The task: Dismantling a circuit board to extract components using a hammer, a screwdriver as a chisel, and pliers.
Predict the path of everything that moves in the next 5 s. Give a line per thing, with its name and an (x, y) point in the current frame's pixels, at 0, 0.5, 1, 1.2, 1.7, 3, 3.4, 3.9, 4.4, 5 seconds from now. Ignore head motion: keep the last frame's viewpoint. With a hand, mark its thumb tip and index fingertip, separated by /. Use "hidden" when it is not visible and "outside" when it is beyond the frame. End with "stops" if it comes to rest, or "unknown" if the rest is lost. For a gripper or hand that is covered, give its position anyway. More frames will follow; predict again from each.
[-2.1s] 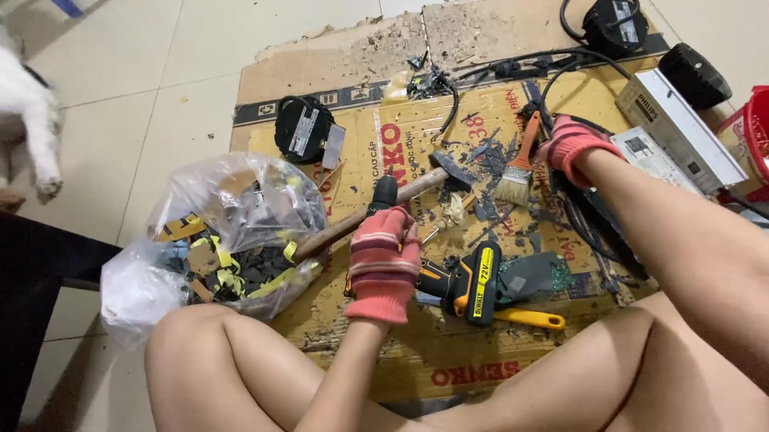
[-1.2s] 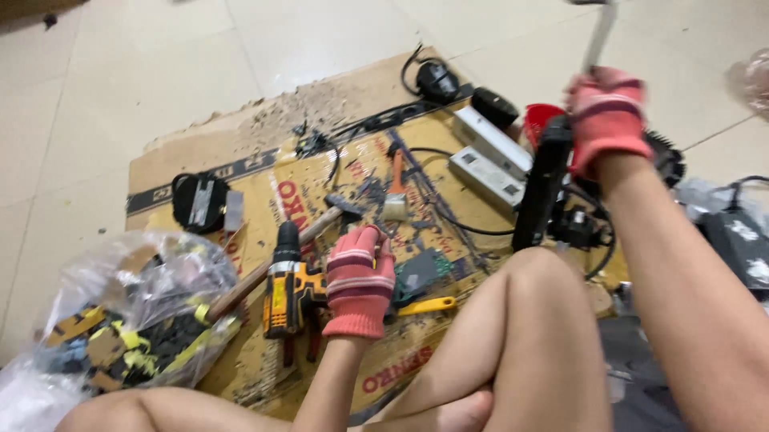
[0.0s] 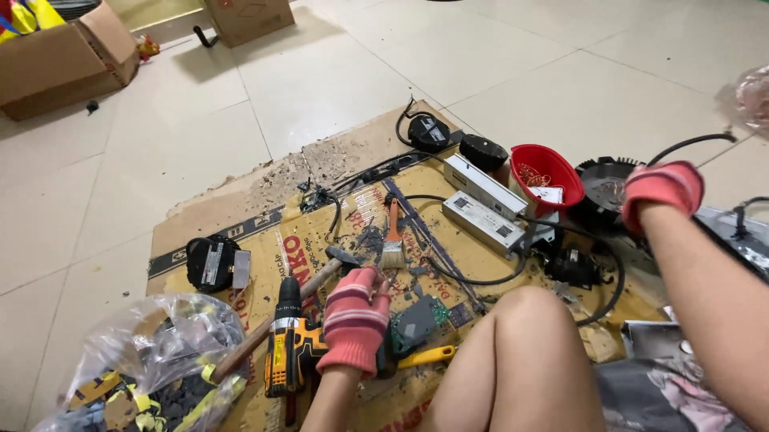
long black power supply with cable: (669, 259) (636, 259) stops
orange and black cordless drill: (306, 343) (306, 343) (306, 343) (306, 343) (306, 343) (306, 343) (306, 343) (306, 343) (292, 339) (370, 267)
left hand: (381, 288)/(380, 281) (451, 292)/(448, 288) (494, 316)/(490, 309) (469, 329)/(467, 314) (428, 325)/(432, 315) (355, 355)/(347, 346) (350, 362)/(343, 359) (298, 390)/(302, 390) (279, 385)/(287, 394) (282, 376)/(286, 388)
right hand: (613, 167)/(611, 161) (708, 302)/(709, 298) (721, 351)/(720, 342) (611, 328)/(621, 320) (624, 314)/(637, 316) (424, 319)/(423, 313) (409, 342)/(408, 336) (382, 336)/(397, 340) (313, 364)/(314, 328) (397, 291)/(402, 269)

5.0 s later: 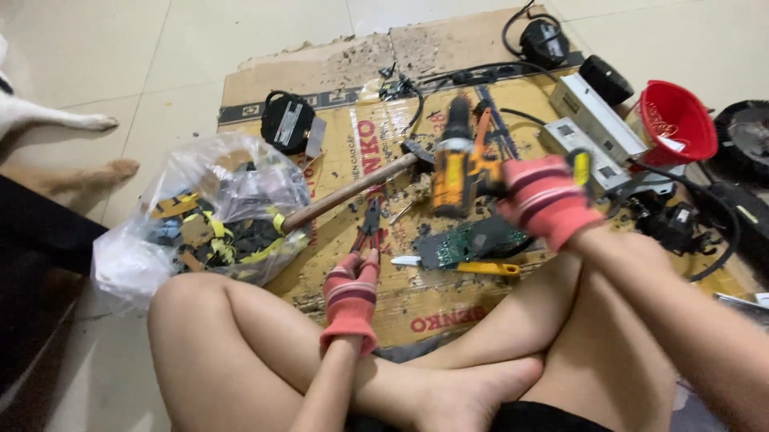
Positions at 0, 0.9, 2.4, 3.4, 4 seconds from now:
orange and black cordless drill: (490, 174) (633, 182) (643, 181) stops
green circuit board: (471, 244) (471, 244) (456, 242) (400, 248) (371, 228)
left hand: (379, 252)/(375, 264) (390, 246)/(388, 256) (400, 258)/(402, 265) (425, 282)/(431, 285) (416, 276)/(407, 261)
right hand: (505, 206)/(514, 187) (639, 208)/(657, 188) (477, 255)/(470, 222) (442, 264)/(414, 230) (501, 279)/(509, 264)

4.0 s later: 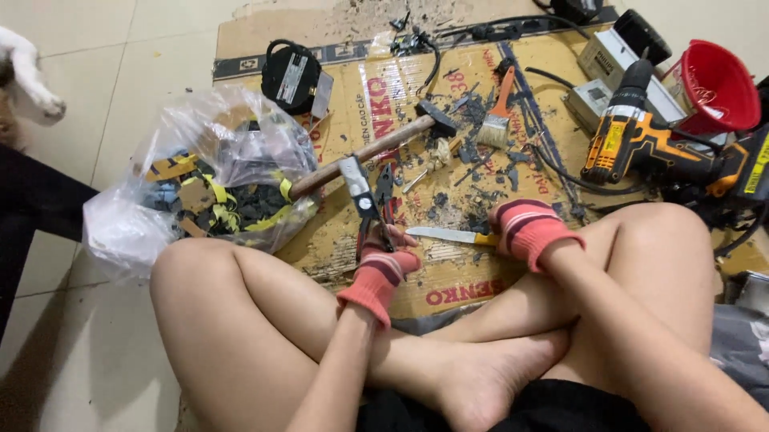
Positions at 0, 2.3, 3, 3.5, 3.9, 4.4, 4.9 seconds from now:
green circuit board: (364, 204) (369, 208) (367, 205) (356, 213) (352, 207) (342, 211) (341, 206)
yellow-handled knife: (473, 238) (473, 238) (473, 238) (473, 238) (463, 224) (536, 186) (536, 186)
left hand: (411, 252)/(402, 237) (416, 250)/(372, 240) (395, 255)/(351, 249) (394, 253)/(346, 249) (388, 242)/(364, 246) (388, 243)/(350, 244) (384, 233)/(358, 237)
right hand: (498, 252)/(505, 236) (559, 215)/(567, 215) (511, 235)/(508, 218) (503, 230)/(505, 211) (481, 240)/(479, 224) (456, 235)/(460, 223) (398, 223)/(410, 222)

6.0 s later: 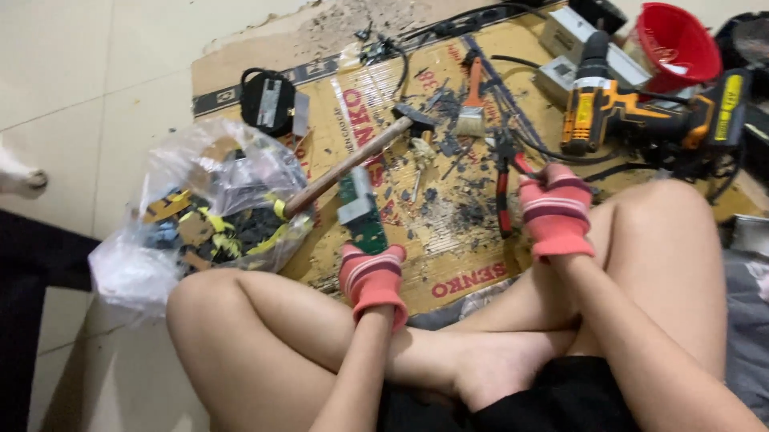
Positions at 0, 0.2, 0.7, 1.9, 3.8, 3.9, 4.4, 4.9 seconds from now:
green circuit board: (359, 212) (373, 210) (398, 217) (430, 211) (419, 244) stops
red and black pliers: (509, 166) (499, 151) (494, 157) (503, 180) stops
tangled copper wire: hidden hidden hidden hidden outside outside (458, 188) (420, 223)
left hand: (405, 248)/(357, 243) (401, 254)/(357, 240) (398, 259)/(372, 228) (434, 261)/(403, 224) (593, 159)/(584, 145) (583, 146)/(576, 137) (453, 193)/(458, 202) (420, 228)/(418, 226)
right hand: (528, 180)/(531, 183) (532, 158)/(533, 162) (514, 161)/(517, 139) (637, 153)/(645, 156) outside outside (472, 185)/(465, 168) (436, 227)/(435, 213)

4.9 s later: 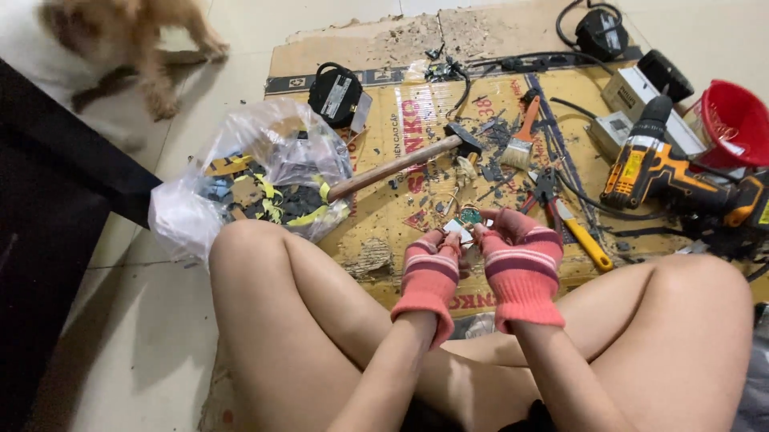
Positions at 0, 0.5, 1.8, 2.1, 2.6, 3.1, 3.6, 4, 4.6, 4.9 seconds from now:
tangled copper wire: (465, 221) (358, 211) (462, 241) (447, 241) (477, 235) (460, 251) (458, 247) (456, 248) (433, 258) (433, 254)
left hand: (460, 232)/(457, 231) (366, 229)/(370, 229) (447, 270)/(453, 268) (443, 252)/(452, 250) (459, 250)/(454, 249) (452, 263)/(448, 265) (454, 263)/(454, 254) (457, 254)/(454, 255) (415, 240)/(411, 233) (429, 261)/(445, 251)
right hand: (477, 231)/(478, 219) (510, 234)/(500, 220) (467, 262)/(460, 268) (476, 260)/(464, 262) (505, 245)/(489, 259) (496, 238)/(485, 255) (472, 228)/(470, 244) (485, 220)/(478, 213) (466, 272)/(452, 253) (530, 201)/(514, 194)

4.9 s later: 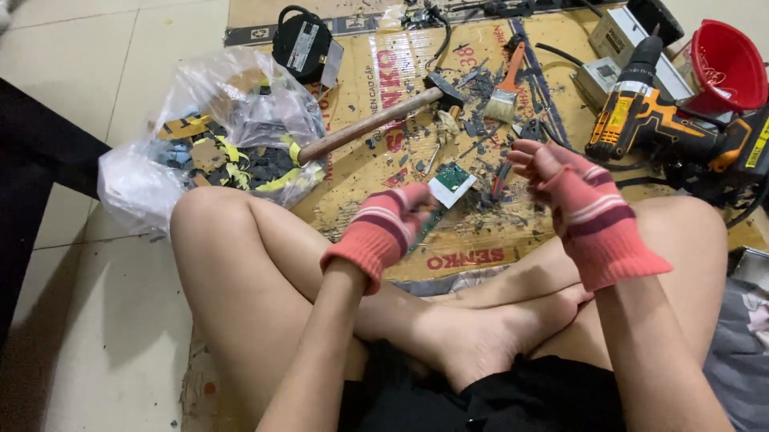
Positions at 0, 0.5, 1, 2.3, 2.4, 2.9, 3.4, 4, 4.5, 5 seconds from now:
tangled copper wire: (427, 210) (471, 240) (474, 236) (492, 225) (490, 226) (449, 201) (473, 228) (453, 199) (467, 199) (494, 199)
left hand: (422, 217)/(438, 206) (447, 225)/(459, 222) (450, 221)/(460, 205) (451, 207)/(462, 202) (449, 214)/(455, 209) (418, 186)/(425, 186) (463, 219)/(470, 215) (406, 181)/(406, 180) (397, 178)/(400, 185) (429, 202)/(442, 202)
right hand: (531, 150)/(512, 144) (472, 200)/(461, 214) (473, 204)/(468, 212) (521, 202)/(520, 207) (519, 199)/(519, 209) (489, 194)/(498, 209) (461, 192)/(465, 189) (493, 171)/(487, 149) (522, 172)/(520, 139) (548, 164)/(553, 145)

